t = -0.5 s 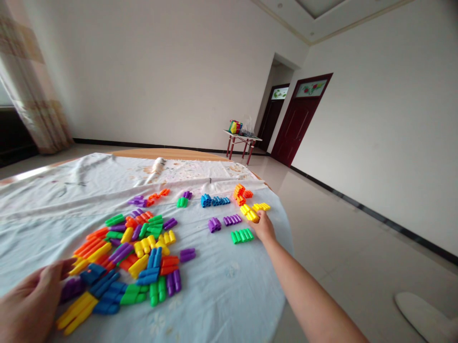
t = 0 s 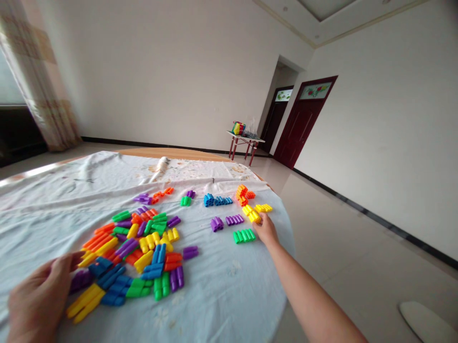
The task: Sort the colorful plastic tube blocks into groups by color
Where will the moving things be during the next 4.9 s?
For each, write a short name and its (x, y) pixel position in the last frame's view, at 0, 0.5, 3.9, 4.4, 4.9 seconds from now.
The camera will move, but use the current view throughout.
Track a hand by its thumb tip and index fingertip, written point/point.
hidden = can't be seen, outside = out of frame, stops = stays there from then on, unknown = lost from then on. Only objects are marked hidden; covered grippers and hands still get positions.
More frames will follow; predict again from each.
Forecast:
orange tube block: (172, 260) (172, 260) (246, 196) stops
right hand: (255, 222)/(258, 213) (214, 230)/(212, 222) (247, 200)/(243, 194) (247, 201)/(244, 196) (232, 205)/(227, 202)

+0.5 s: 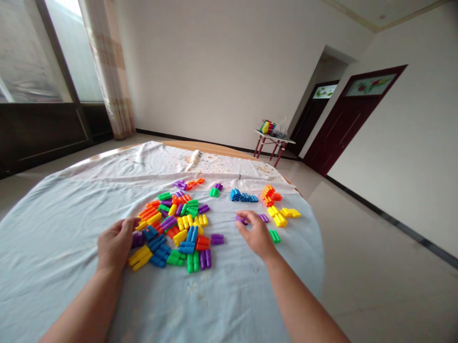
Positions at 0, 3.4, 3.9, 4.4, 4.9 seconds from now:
orange tube block: (203, 243) (273, 196) (272, 196) (276, 196) (276, 196)
right hand: (241, 223)/(239, 216) (273, 201)/(270, 194) (273, 201)/(270, 196) (259, 203)/(255, 199) (201, 234)/(200, 225)

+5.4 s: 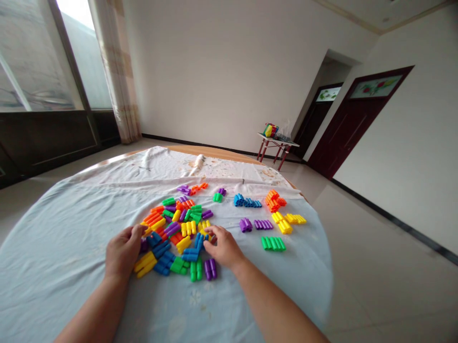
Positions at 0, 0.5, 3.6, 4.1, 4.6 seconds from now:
yellow tube block: (205, 233) (216, 232) (286, 209) (289, 213) (292, 217)
right hand: (207, 243)/(204, 231) (217, 240)/(215, 233) (283, 213)/(284, 208) (281, 207)/(282, 205) (219, 232)/(215, 226)

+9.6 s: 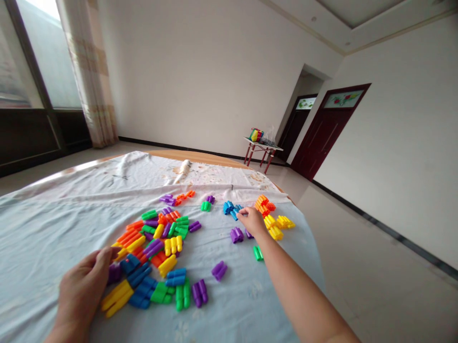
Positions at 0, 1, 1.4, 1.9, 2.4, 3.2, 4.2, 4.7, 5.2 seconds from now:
blue tube block: (176, 277) (176, 277) (177, 276) (199, 255) (220, 226) (234, 220) stops
purple tube block: (219, 271) (219, 271) (219, 271) (219, 271) (219, 271) (219, 271) (219, 259) (254, 229) (252, 232)
right hand: (238, 214)/(238, 214) (212, 238)/(211, 235) (180, 289)/(177, 273) (197, 265)/(199, 253) (220, 233)/(222, 225) (222, 243)/(220, 234) (218, 266)/(213, 254) (256, 232)/(247, 222) (257, 231)/(246, 221)

